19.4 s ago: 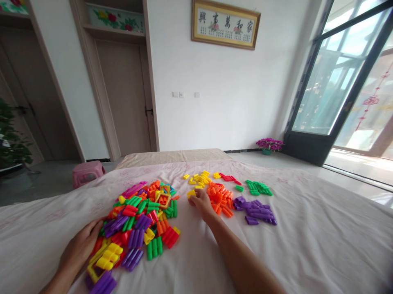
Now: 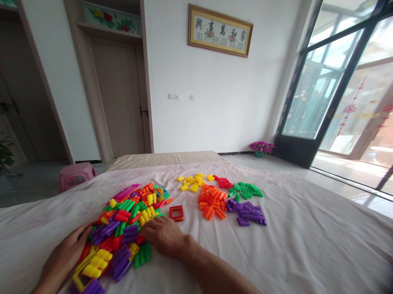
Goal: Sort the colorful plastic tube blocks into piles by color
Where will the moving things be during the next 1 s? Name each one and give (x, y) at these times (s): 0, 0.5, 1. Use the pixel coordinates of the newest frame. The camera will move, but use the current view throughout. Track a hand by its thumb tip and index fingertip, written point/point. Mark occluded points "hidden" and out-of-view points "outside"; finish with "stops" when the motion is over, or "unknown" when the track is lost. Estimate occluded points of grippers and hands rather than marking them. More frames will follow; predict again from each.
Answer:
red tube block: (141, 238) (203, 178) (228, 182)
right hand: (142, 241)/(140, 238) (206, 179)/(204, 177) (215, 182)/(212, 177)

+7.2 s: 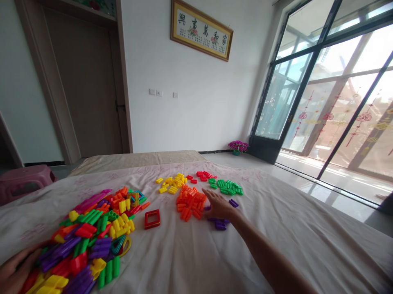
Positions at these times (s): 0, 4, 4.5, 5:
right hand: (203, 218)/(203, 190) (198, 202)/(197, 202) (146, 228)/(146, 212) (129, 235)/(128, 227)

